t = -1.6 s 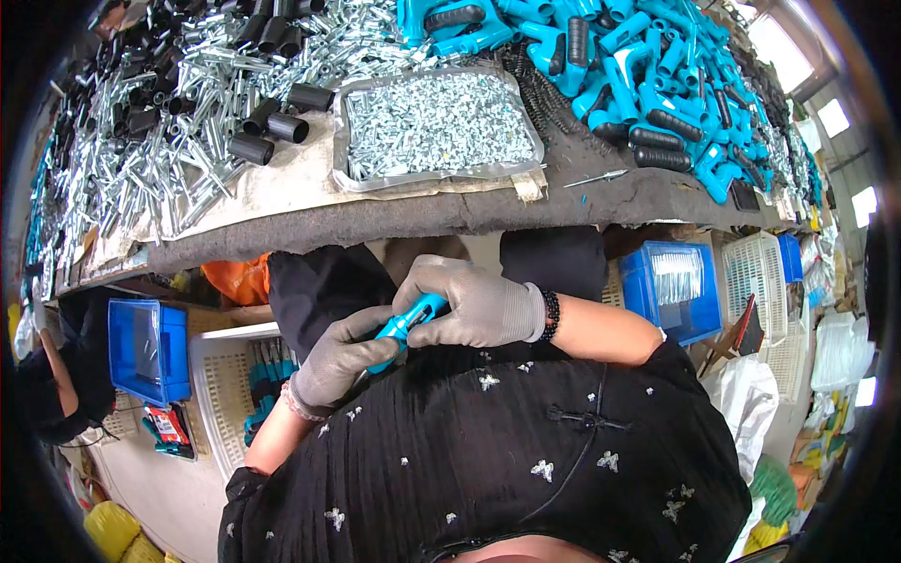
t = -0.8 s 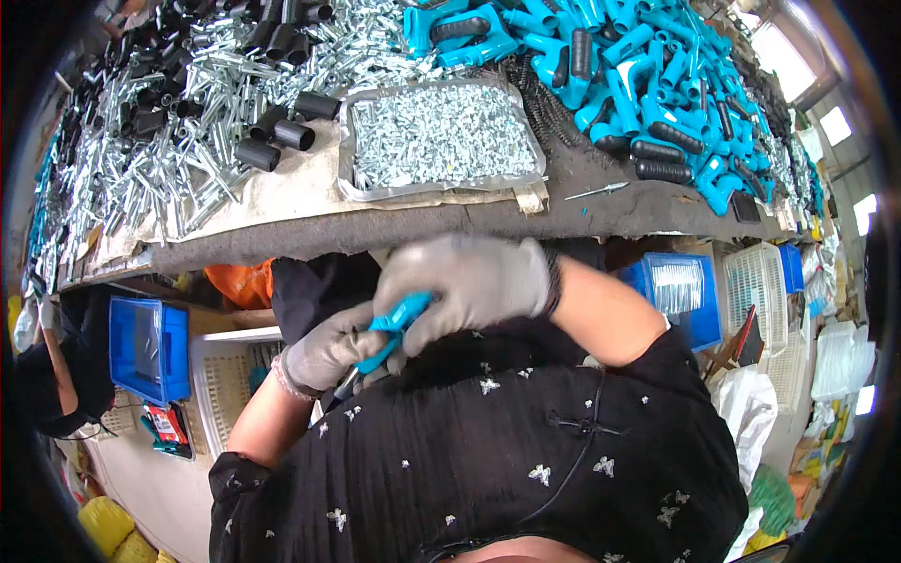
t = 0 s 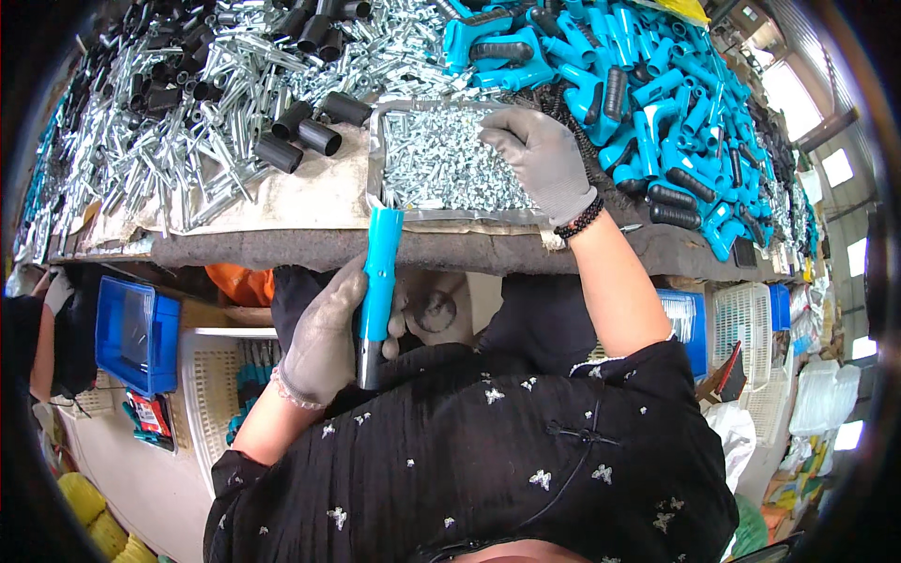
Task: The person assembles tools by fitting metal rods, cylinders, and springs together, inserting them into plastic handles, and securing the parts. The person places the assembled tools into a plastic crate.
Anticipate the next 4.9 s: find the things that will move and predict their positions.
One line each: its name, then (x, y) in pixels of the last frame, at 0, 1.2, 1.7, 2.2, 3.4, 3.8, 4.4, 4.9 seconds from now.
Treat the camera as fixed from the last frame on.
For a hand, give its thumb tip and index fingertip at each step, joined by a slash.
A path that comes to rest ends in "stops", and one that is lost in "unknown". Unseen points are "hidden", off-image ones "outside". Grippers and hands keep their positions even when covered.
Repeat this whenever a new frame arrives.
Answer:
teal plastic sleeve with metal barrel: (379, 281) (407, 274) (379, 280) (371, 280) (253, 273) (288, 296) (338, 300) (395, 355)
black plastic grip tube: (346, 108) (346, 108) (346, 108) (346, 108) (346, 108) (341, 77) (421, 195) (427, 309)
left hand: (358, 266)/(396, 259) (398, 306)/(398, 253) (357, 259)/(391, 249) (326, 259)/(384, 266) (225, 274)/(258, 262) (259, 290)/(303, 287) (313, 303)/(361, 295) (399, 339)/(425, 342)
right hand: (486, 139)/(486, 126) (407, 301)/(417, 266) (492, 154)/(494, 148) (424, 273)/(424, 258) (300, 331)/(341, 315) (337, 98)/(347, 73) (432, 203)/(398, 158) (437, 347)/(418, 294)

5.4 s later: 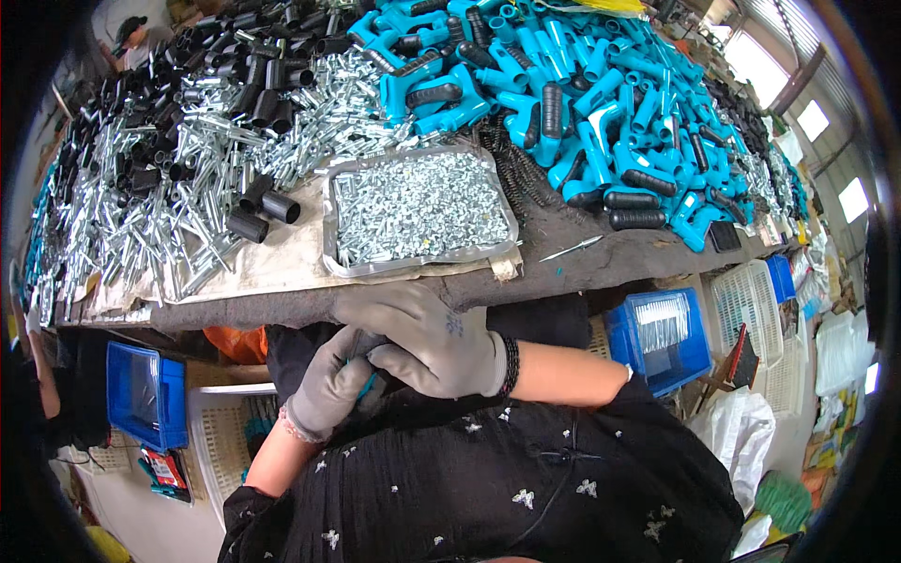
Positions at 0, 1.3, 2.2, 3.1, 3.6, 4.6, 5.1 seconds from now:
teal plastic sleeve with metal barrel: (367, 383) (320, 369) (302, 354) (317, 408) (320, 398) (352, 399) (389, 389)
black plastic grip tube: (370, 346) (334, 348) (311, 328) (344, 385) (343, 366) (382, 379) (422, 376)
teal pistol-grip handle: (538, 118) (538, 118) (541, 116) (393, 381) (377, 323) (420, 362) (462, 372)
dark coil spring: hidden (332, 321) (326, 284) hidden hidden hidden hidden
left hand: (357, 369)/(390, 320) (346, 371)/(338, 339) (323, 347)/(318, 331) (347, 413)/(358, 385) (357, 398)/(327, 358) (390, 416)/(383, 363) (424, 414)/(409, 364)
right hand: (378, 351)/(351, 302) (330, 311)/(350, 297) (534, 140)/(568, 101) (416, 342)/(367, 318) (422, 339)/(389, 265) (462, 255)/(427, 253) (445, 328)/(396, 302)

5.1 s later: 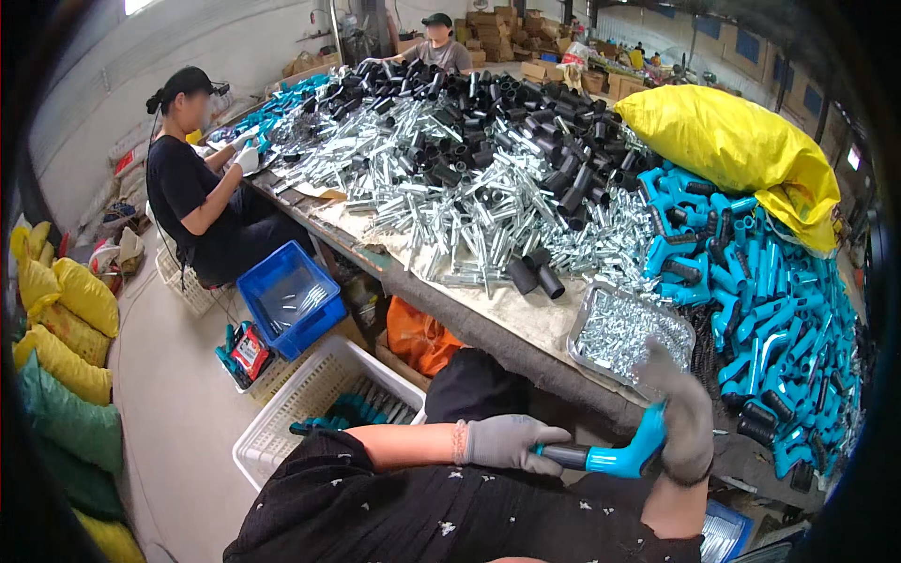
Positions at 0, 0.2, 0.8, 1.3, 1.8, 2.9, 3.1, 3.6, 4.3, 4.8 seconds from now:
teal plastic sleeve with metal barrel: (538, 449) (526, 411) (529, 446) (506, 400) (482, 351) (483, 396) (485, 407) (497, 410) (502, 410) (504, 412)
black plastic grip tube: (565, 456) (550, 409) (569, 423) (504, 390) (436, 351) (437, 386) (438, 394) (453, 393) (461, 395) (462, 395)
teal pistol-grip handle: (633, 450) (614, 398) (622, 406) (494, 373) (445, 336) (356, 373) (361, 383) (377, 382) (387, 381) (391, 382)
small metal nozzle tip: hidden hidden hidden hidden hidden (573, 413) (573, 428) (583, 434) stops
left hand: (550, 480)/(561, 443) (548, 435)/(559, 417) (548, 435)/(560, 451) (519, 420)/(523, 414) (479, 343)/(500, 337) (488, 402)/(516, 388) (489, 411)/(518, 397) (503, 413)/(530, 402) (512, 414)/(535, 403) (513, 414)/(535, 401)
right hand: (663, 410)/(636, 386) (659, 483)/(634, 461) (678, 422)/(657, 385) (544, 405)/(585, 336) (603, 252)/(596, 238) (562, 409)/(564, 397) (558, 442)/(566, 424) (574, 437)/(576, 426) (576, 437)/(579, 423) (577, 444)/(586, 418)

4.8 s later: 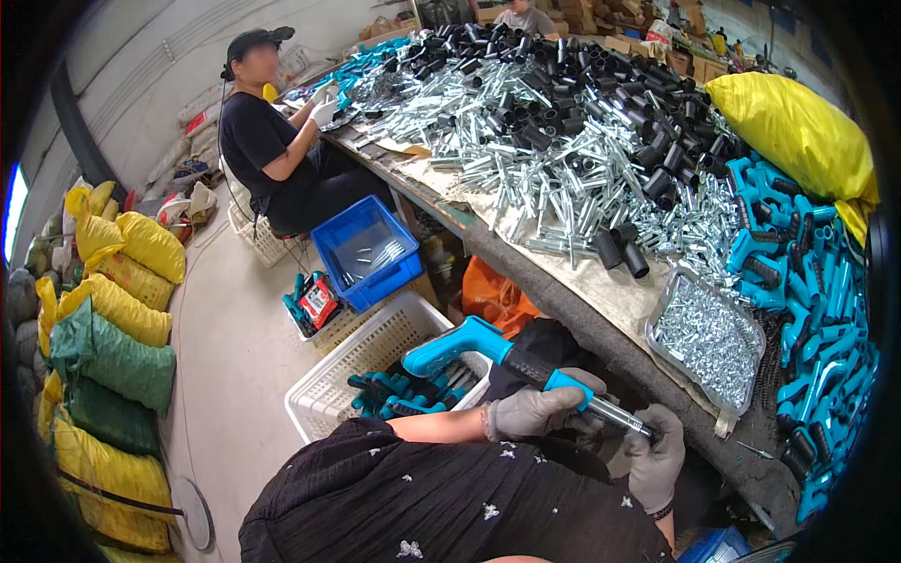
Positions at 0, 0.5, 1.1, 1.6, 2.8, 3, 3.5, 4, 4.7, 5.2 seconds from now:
teal plastic sleeve with metal barrel: (569, 390) (566, 391) (570, 383) (615, 425) hidden hidden hidden hidden (483, 346) (407, 315)
black plastic grip tube: (529, 366) (527, 368) (534, 349) (645, 440) hidden hidden hidden (625, 439) (524, 383) (405, 335)
teal pistol-grip handle: (459, 342) (457, 342) (458, 307) (687, 466) hidden hidden hidden (640, 455) (568, 430) (405, 376)
small metal nozzle tip: (648, 431) (635, 429) (620, 427) hidden hidden hidden hidden hidden (437, 301) (414, 277)
left hand: (577, 394)/(601, 383) (575, 397)/(599, 391) (609, 420)/(609, 409) (592, 422)/(593, 415) (622, 427)/(633, 406) (620, 426)/(631, 405) (576, 427)/(587, 412) (618, 448)/(625, 434) (421, 257)/(425, 292) (417, 346)/(413, 342)
right hand: (634, 436)/(647, 409) (614, 439)/(633, 417) (595, 440)/(623, 425) (709, 468)/(683, 445) (619, 458)/(620, 459) (612, 469)/(615, 471) (611, 450)/(615, 441) (633, 476)/(643, 469) (578, 435)/(579, 412) (567, 406)/(578, 373)

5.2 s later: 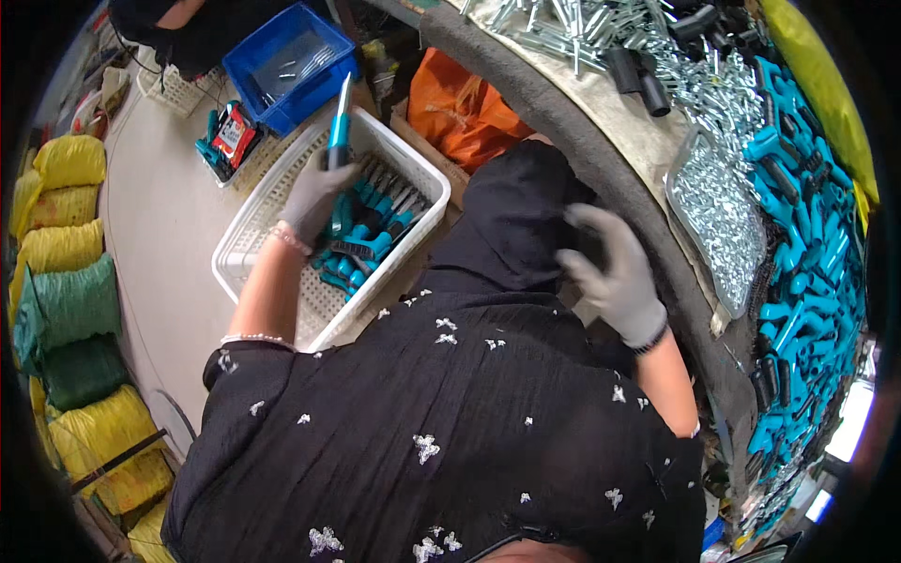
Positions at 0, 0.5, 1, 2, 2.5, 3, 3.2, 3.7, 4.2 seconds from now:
teal pistol-grip handle: (339, 211) (355, 244) hidden hidden hidden hidden hidden hidden hidden
slotted metal cylinder: hidden hidden hidden hidden hidden hidden (685, 269) (625, 319) (580, 278)
left hand: (353, 170)/(348, 165) (372, 221)/(371, 210) (390, 161)/(380, 164) (697, 94)/(699, 81) outside outside (690, 215)/(677, 234) (582, 343)/(627, 272) (600, 281)/(594, 282)
right hand: (561, 264)/(576, 220) (614, 319)/(617, 303) (741, 341)/(745, 334) (735, 338)/(753, 334) (727, 332)/(739, 329) (729, 337)/(738, 335) (667, 332)/(694, 326) (635, 337)/(651, 311) (664, 312)/(649, 317)

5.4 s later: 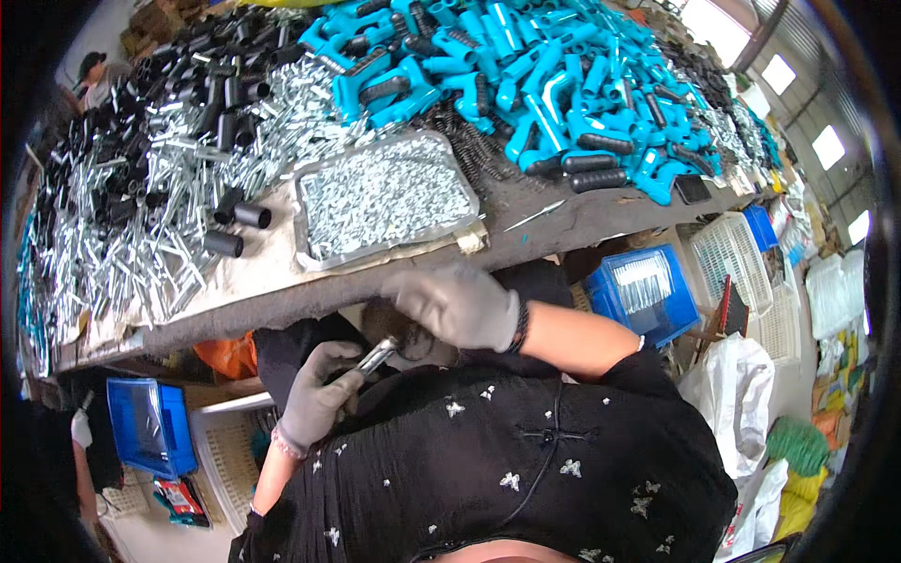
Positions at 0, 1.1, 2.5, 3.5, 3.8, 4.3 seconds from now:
slotted metal cylinder: (374, 358) (288, 367) (363, 331) (434, 325) (372, 335) (345, 367)
teal plastic sleeve: hidden (342, 173) (364, 218) stops
metal rod with thick end: hidden hidden hidden (502, 318) (407, 333) (444, 312)
left hand: (356, 380)/(354, 358) (280, 390)/(272, 373) (345, 363)/(352, 352) (428, 362)/(425, 363) (377, 369)/(377, 370) (339, 398)/(329, 377)
right hand: (405, 296)/(398, 277) (360, 171)/(347, 152) (641, 293)/(643, 287) (498, 323)/(494, 317) (397, 347)/(390, 340) (445, 313)/(450, 308)

